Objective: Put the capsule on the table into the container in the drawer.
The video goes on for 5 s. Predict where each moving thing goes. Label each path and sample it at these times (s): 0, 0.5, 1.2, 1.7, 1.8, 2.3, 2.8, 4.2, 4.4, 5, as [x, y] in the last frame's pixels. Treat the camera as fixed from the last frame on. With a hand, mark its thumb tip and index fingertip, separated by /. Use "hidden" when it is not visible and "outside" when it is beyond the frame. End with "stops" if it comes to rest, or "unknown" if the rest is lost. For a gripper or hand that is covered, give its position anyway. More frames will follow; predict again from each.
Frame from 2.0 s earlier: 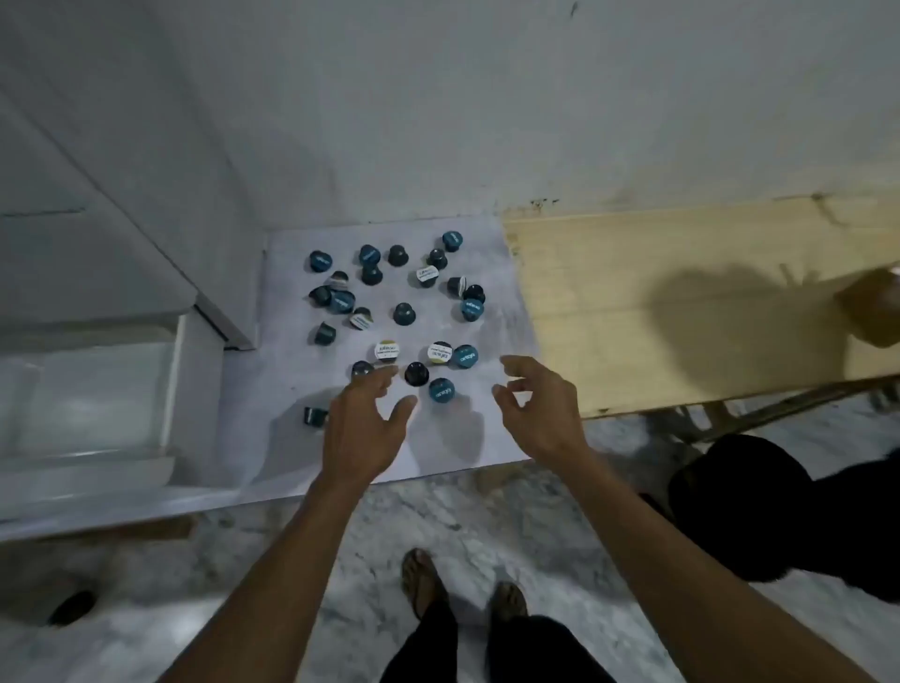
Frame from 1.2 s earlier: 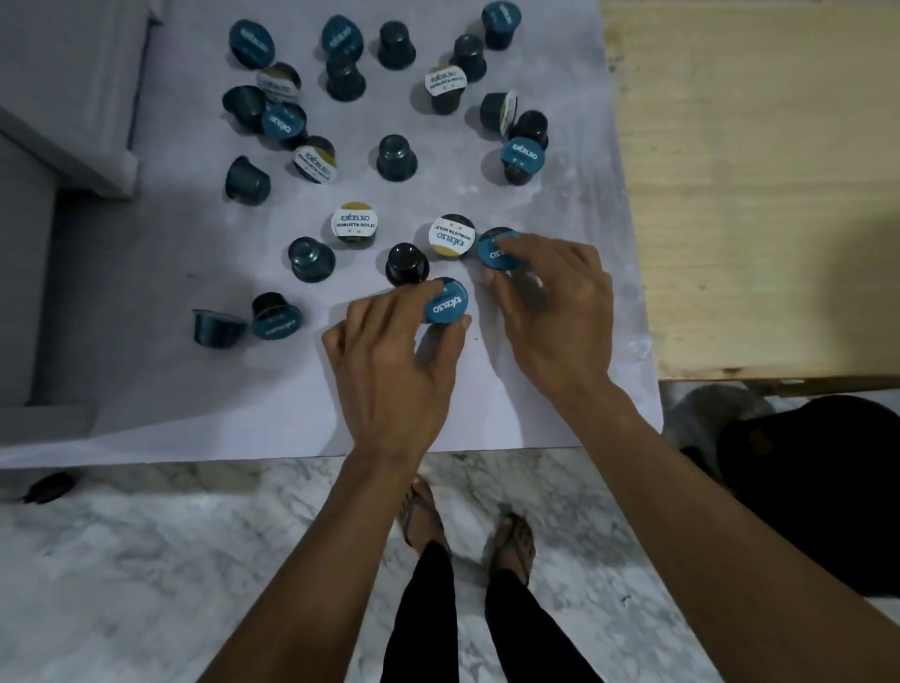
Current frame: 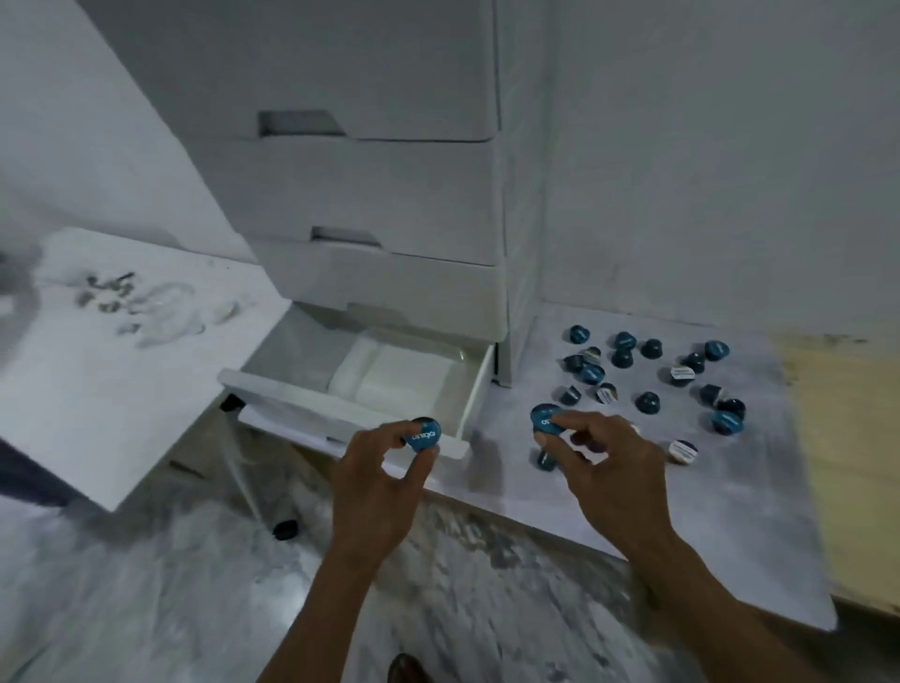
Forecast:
teal-lidded coffee capsule: [423, 434] [285, 369] [343, 367] [345, 384] [342, 385] [336, 385] [334, 382] [346, 392] stops
teal-lidded coffee capsule: [547, 418] [371, 377] [366, 374] [356, 386] [355, 387] [354, 392] [350, 390] [357, 401] stops
left hand: [434, 453]/[421, 426] [298, 385]/[292, 370] [344, 378]/[346, 370] [343, 392]/[348, 386] [341, 395]/[346, 387] [340, 387]/[340, 384] [342, 383]/[344, 380] [592, 472]/[590, 460] [612, 454]/[613, 439] [624, 450]/[623, 426]
right hand: [548, 442]/[558, 420] [384, 400]/[392, 384] [370, 388]/[374, 383] [362, 402]/[363, 396] [362, 403]/[361, 397] [363, 404]/[360, 395] [357, 395]/[361, 388] [717, 520]/[733, 505] [716, 497]/[729, 482] [682, 473]/[694, 449]

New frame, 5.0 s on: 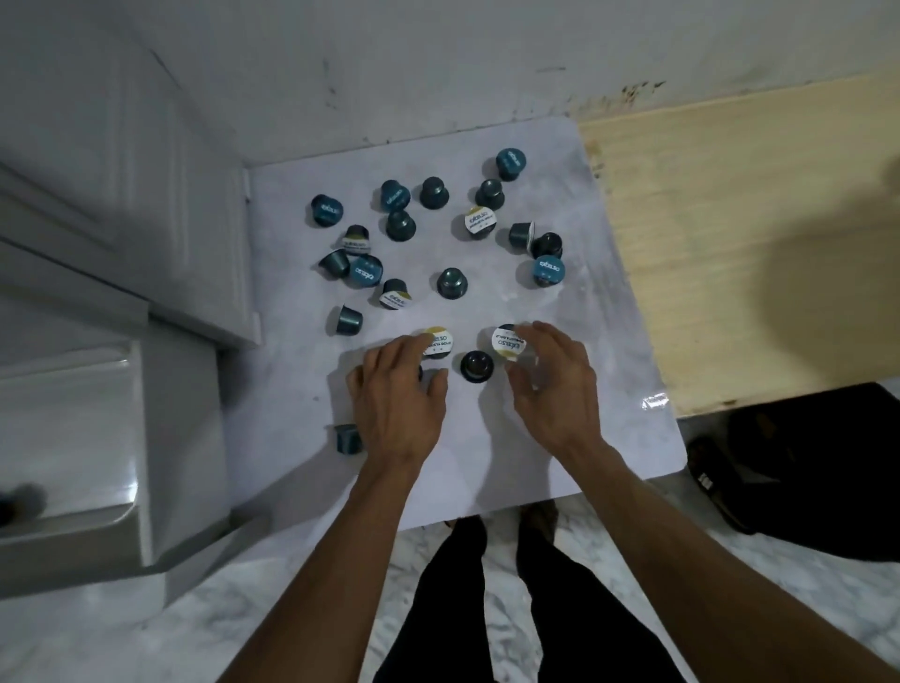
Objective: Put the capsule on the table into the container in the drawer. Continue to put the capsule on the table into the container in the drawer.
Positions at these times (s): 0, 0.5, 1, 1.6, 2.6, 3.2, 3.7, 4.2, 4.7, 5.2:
white-lidded coffee capsule: [437, 342] [441, 340] [433, 333] [298, 381] outside outside [6, 494] [15, 507] stops
white-lidded coffee capsule: [508, 341] [506, 337] [510, 331] [451, 310] outside [26, 480] [55, 484] [56, 496] stops
left hand: [439, 374]/[427, 340] [447, 357]/[439, 336] [443, 345]/[432, 332] [322, 404]/[287, 381] outside outside outside outside/[11, 479] outside outside
right hand: [514, 368]/[518, 332] [507, 354]/[515, 333] [510, 351]/[519, 328] [454, 341]/[467, 300] outside [10, 498]/[23, 481] [34, 505]/[53, 477] [30, 512]/[45, 486] [27, 509]/[37, 494] [18, 500]/[25, 470]

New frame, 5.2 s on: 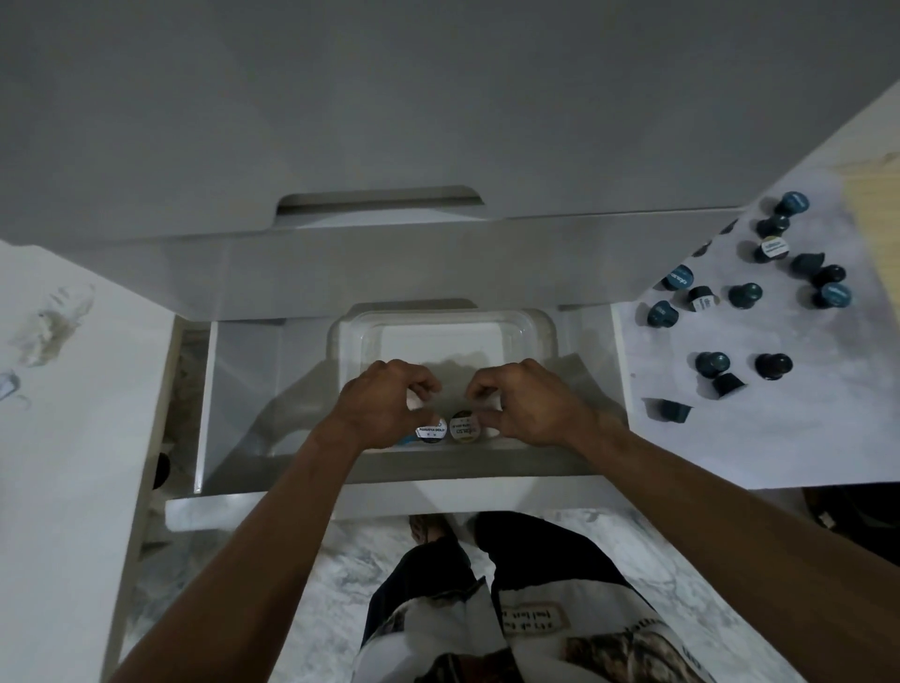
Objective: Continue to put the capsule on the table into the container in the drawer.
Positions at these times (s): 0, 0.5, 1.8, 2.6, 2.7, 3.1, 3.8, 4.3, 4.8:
teal-lidded coffee capsule: [674, 411] hidden [683, 405] [687, 403] [691, 404] [690, 401] [633, 392] [480, 386] [485, 381]
teal-lidded coffee capsule: [727, 384] hidden [734, 391] [734, 398] [726, 398] [729, 397] [727, 383] [516, 390] [512, 389]
left hand: [439, 419]/[440, 389] [556, 360]/[555, 345] [688, 413]/[676, 398] [693, 416]/[675, 396] [698, 416]/[678, 398] [696, 412]/[675, 395] [635, 410]/[616, 379] [481, 398]/[478, 378] [481, 398]/[486, 380]
right hand: [474, 416]/[469, 395] [626, 343]/[636, 320] [729, 396]/[747, 380] [732, 410]/[749, 387] [735, 410]/[745, 395] [731, 411]/[741, 397] [735, 411]/[752, 382] [521, 397]/[518, 383] [515, 392]/[511, 379]

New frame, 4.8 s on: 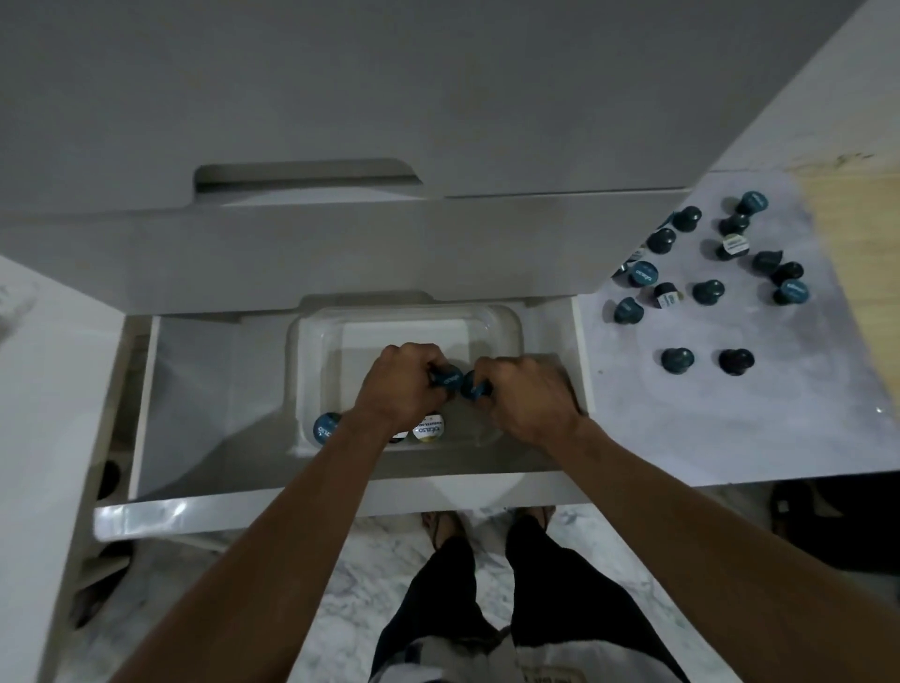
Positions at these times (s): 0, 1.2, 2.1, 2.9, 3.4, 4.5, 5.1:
teal-lidded coffee capsule: [447, 377] [454, 416] [454, 425] stops
teal-lidded coffee capsule: [475, 386] [480, 416] [480, 421] stops
white-lidded coffee capsule: [676, 360] [676, 360] [676, 360] [676, 360] [676, 360] [697, 352] [717, 351]
teal-lidded black coffee capsule: [735, 362] [735, 362] [735, 362] [735, 362] [735, 362] [751, 353] [754, 346]
left hand: [444, 395]/[449, 377] [441, 406]/[462, 384] [447, 413]/[459, 389] [668, 368]/[651, 338] outside/[869, 386] [708, 360]/[693, 337] [734, 359]/[714, 348]
right hand: [478, 388]/[474, 375] [486, 399]/[478, 389] [491, 406]/[475, 391] [743, 352]/[744, 308] outside [753, 363]/[741, 333] [752, 359]/[762, 343]

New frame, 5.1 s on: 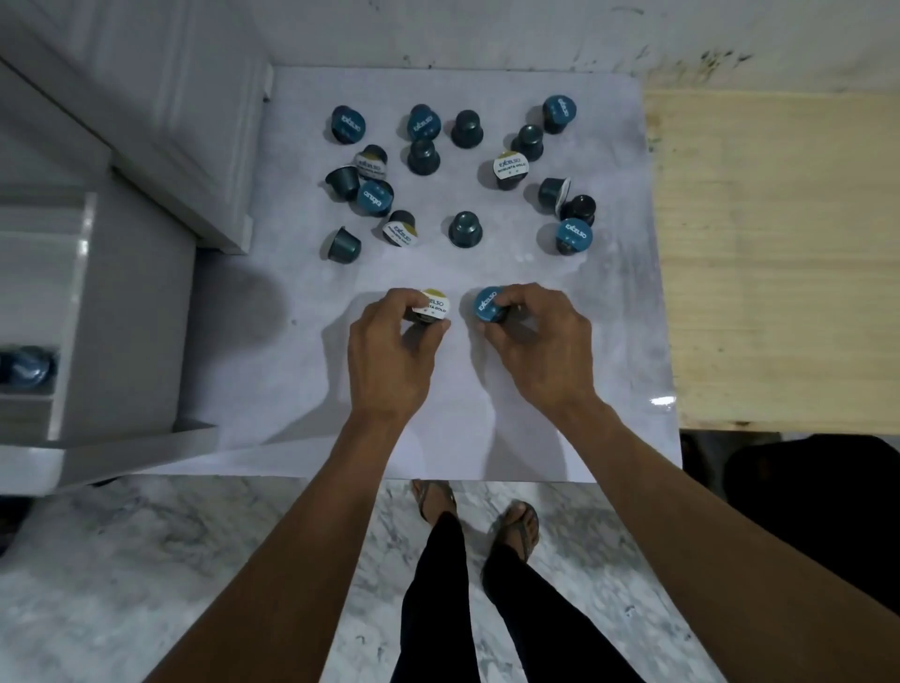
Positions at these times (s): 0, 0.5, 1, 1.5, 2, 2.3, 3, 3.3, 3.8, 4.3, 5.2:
white-lidded coffee capsule: [430, 306] [429, 307] [243, 319] outside outside outside outside outside outside outside outside
teal-lidded black coffee capsule: [491, 304] [496, 304] [392, 295] outside outside outside outside outside outside stops
left hand: [447, 318]/[428, 302] [441, 324]/[421, 304] [268, 347]/[227, 315] outside outside outside outside outside outside outside outside
right hand: [485, 321]/[498, 301] [492, 325]/[511, 304] [383, 333]/[408, 297] outside outside outside outside outside outside outside outside

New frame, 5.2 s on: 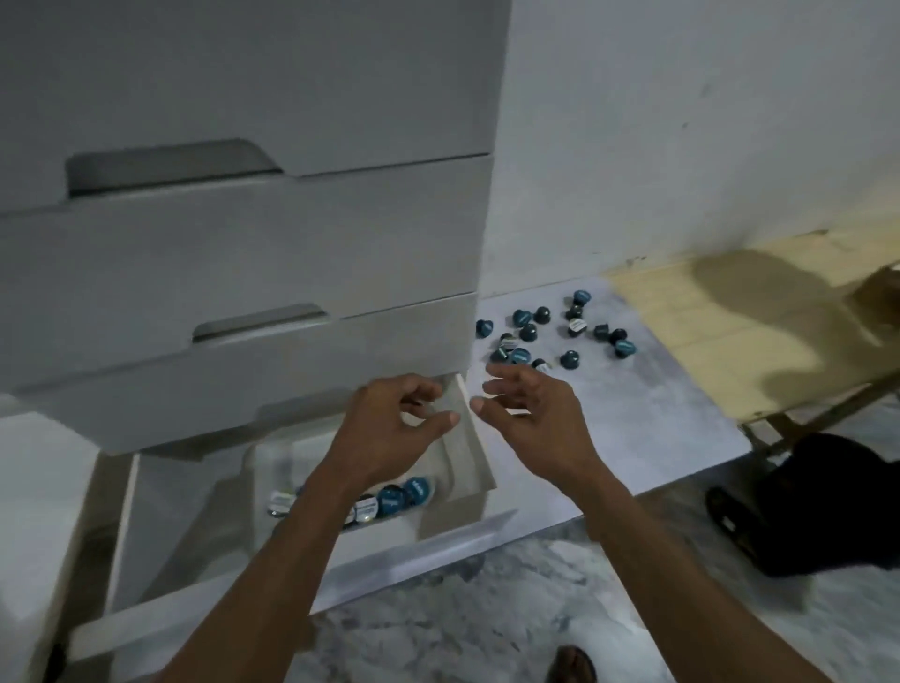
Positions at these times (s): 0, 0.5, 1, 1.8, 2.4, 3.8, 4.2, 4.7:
teal-lidded coffee capsule: [570, 359] [570, 359] [570, 359] [587, 349] [591, 358] [378, 440] [318, 454] [337, 463]
teal-lidded coffee capsule: [624, 348] [624, 348] [624, 348] [621, 348] [617, 356] [466, 399] [380, 440] [363, 459]
left hand: [458, 416]/[445, 396] [660, 411]/[643, 399] [600, 362]/[583, 349] [595, 351]/[585, 330] [603, 362]/[587, 354] [394, 456]/[380, 432] [321, 465]/[311, 446] [340, 476]/[336, 461]
right hand: [475, 401]/[485, 372] [726, 382]/[723, 367] [667, 354]/[666, 345] [615, 351]/[622, 344] [617, 363]/[620, 352] [476, 417]/[474, 394] [388, 450]/[379, 431] [368, 462]/[357, 456]

